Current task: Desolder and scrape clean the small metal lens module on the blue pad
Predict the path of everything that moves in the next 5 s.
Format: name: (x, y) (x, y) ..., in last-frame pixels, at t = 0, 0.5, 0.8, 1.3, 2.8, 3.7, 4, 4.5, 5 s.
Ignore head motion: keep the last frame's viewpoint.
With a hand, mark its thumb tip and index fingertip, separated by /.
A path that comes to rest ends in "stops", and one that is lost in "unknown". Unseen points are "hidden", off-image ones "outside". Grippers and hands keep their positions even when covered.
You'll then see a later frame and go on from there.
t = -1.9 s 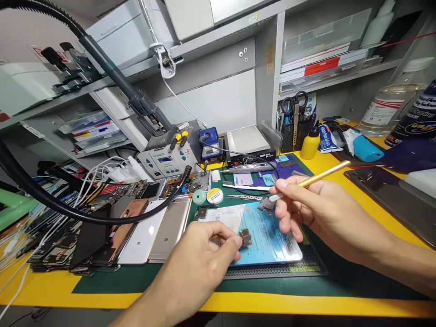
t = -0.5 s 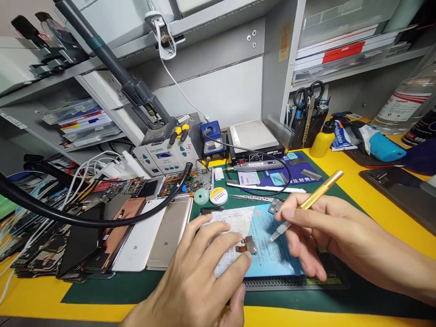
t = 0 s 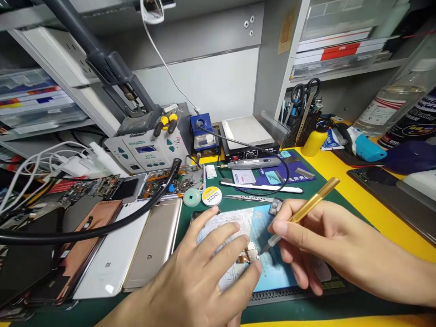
gold-handled craft knife: (300, 214) (294, 213) (293, 212) (295, 211) (295, 210) (292, 212) stops
small metal lens module with flex cable: (250, 255) (254, 258) (255, 259) (257, 257) (257, 258) (259, 258) (259, 258) (259, 257) (256, 254)
left hand: (232, 281)/(253, 267) (238, 275)/(252, 274) (239, 273)/(255, 273) (241, 273)/(256, 273) (240, 277)/(255, 276) (242, 275)/(255, 274) (241, 279)/(254, 273) (245, 284)/(255, 273) (239, 280)/(251, 274)
right hand: (265, 227)/(284, 252) (260, 229)/(283, 254) (259, 227)/(284, 252) (264, 230)/(285, 251) (264, 228)/(284, 246) (263, 232)/(287, 253) (263, 233)/(285, 253) (259, 234)/(283, 255) (255, 232)/(280, 254)

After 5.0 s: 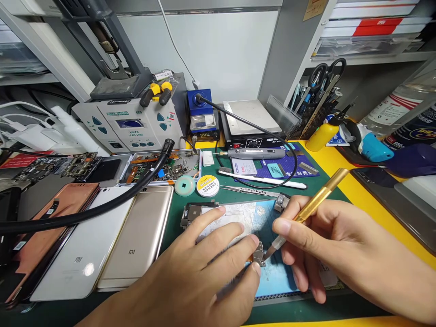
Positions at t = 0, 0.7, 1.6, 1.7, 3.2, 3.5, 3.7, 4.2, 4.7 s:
gold-handled craft knife: (306, 213) (309, 214) (312, 214) (312, 215) (319, 205) stops
left hand: (239, 286)/(251, 276) (235, 284)/(254, 273) (237, 286)/(254, 273) (238, 289)/(254, 273) (240, 292)/(254, 256) (250, 302)/(257, 256) (249, 306)/(258, 255) (232, 268)/(253, 255) (231, 284)/(258, 266)
right hand: (264, 234)/(287, 258) (270, 234)/(291, 255) (269, 237)/(284, 255) (269, 239)/(285, 256) (278, 218)/(295, 249) (280, 220)/(291, 245) (281, 217)/(292, 246) (284, 212)/(294, 244) (280, 213)/(294, 243)

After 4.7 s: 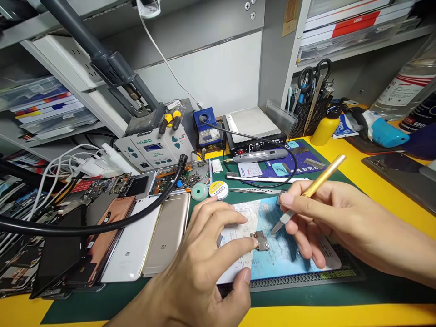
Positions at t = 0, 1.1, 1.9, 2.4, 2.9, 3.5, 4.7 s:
gold-handled craft knife: (308, 193) (308, 193) (308, 193) (313, 194) (320, 226) (330, 257) (328, 257)
small metal lens module with flex cable: (260, 242) (259, 241) (259, 242) (240, 224) (237, 230) (234, 231) (231, 229)
left hand: (239, 265)/(259, 249) (215, 220)/(223, 221) (243, 248)/(252, 248) (222, 222)/(233, 231) (219, 230)/(227, 238) (216, 236)/(224, 240) (214, 229)/(220, 237)
right hand: (273, 204)/(290, 230) (277, 203)/(289, 230) (274, 205)/(291, 229) (272, 211)/(288, 229) (272, 243)/(268, 249) (284, 254)/(267, 257) (286, 252)/(270, 258)

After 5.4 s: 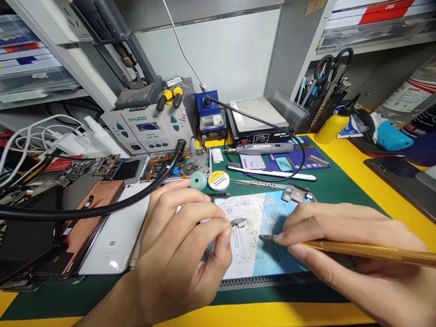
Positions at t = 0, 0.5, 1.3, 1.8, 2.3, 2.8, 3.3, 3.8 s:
gold-handled craft knife: (349, 249) (348, 240) (333, 245) (344, 213) (334, 187) (330, 195) (335, 197) (346, 199)
small metal lens module with flex cable: (238, 222) (238, 221) (237, 222) (236, 221) (242, 227) (265, 233) (268, 235) (275, 249)
left hand: (219, 222)/(226, 232) (220, 221)/(228, 230) (220, 223)/(225, 233) (216, 223)/(224, 232) (221, 225)/(233, 234) (251, 235)/(257, 241) (265, 249)/(266, 248) (297, 252)/(289, 254)
right hand: (295, 247)/(285, 255) (284, 240)/(272, 246) (278, 247)/(263, 246) (283, 215)/(277, 220) (298, 202)/(300, 212) (303, 209)/(315, 217) (309, 213)/(325, 222) (318, 211)/(326, 222)

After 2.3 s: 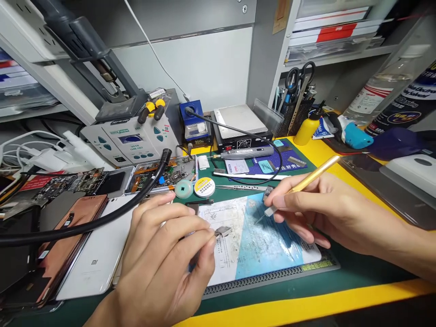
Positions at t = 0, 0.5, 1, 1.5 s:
gold-handled craft knife: (300, 187) (297, 194) (302, 196) (309, 198)
small metal lens module with flex cable: (222, 232) (243, 236) (248, 237) (251, 250)
left hand: (203, 232)/(213, 239) (230, 239)/(235, 244) (245, 251)/(246, 250) (269, 251)/(265, 254)
right hand: (271, 203)/(275, 212) (276, 210)/(287, 216) (281, 212)/(296, 220) (286, 210)/(295, 220)

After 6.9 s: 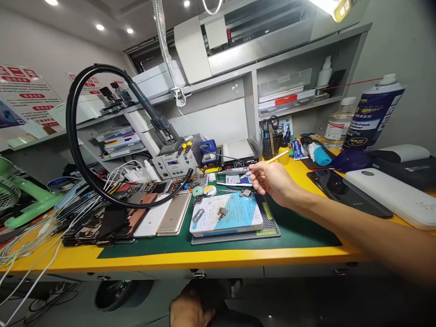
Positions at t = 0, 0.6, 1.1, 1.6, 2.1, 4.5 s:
gold-handled craft knife: (267, 163) (253, 179) (253, 184) (252, 187) (250, 187) (239, 187)
left hand: (207, 310)/(198, 300) (230, 305)/(228, 290) (219, 219)/(216, 221) (218, 216)/(220, 212) (220, 212)/(222, 213) (223, 222)/(224, 214)
right hand: (245, 163)/(242, 165) (232, 186)/(236, 192) (232, 194)/(240, 201) (228, 198)/(238, 206) (229, 196)/(237, 206) (220, 191)/(234, 198)

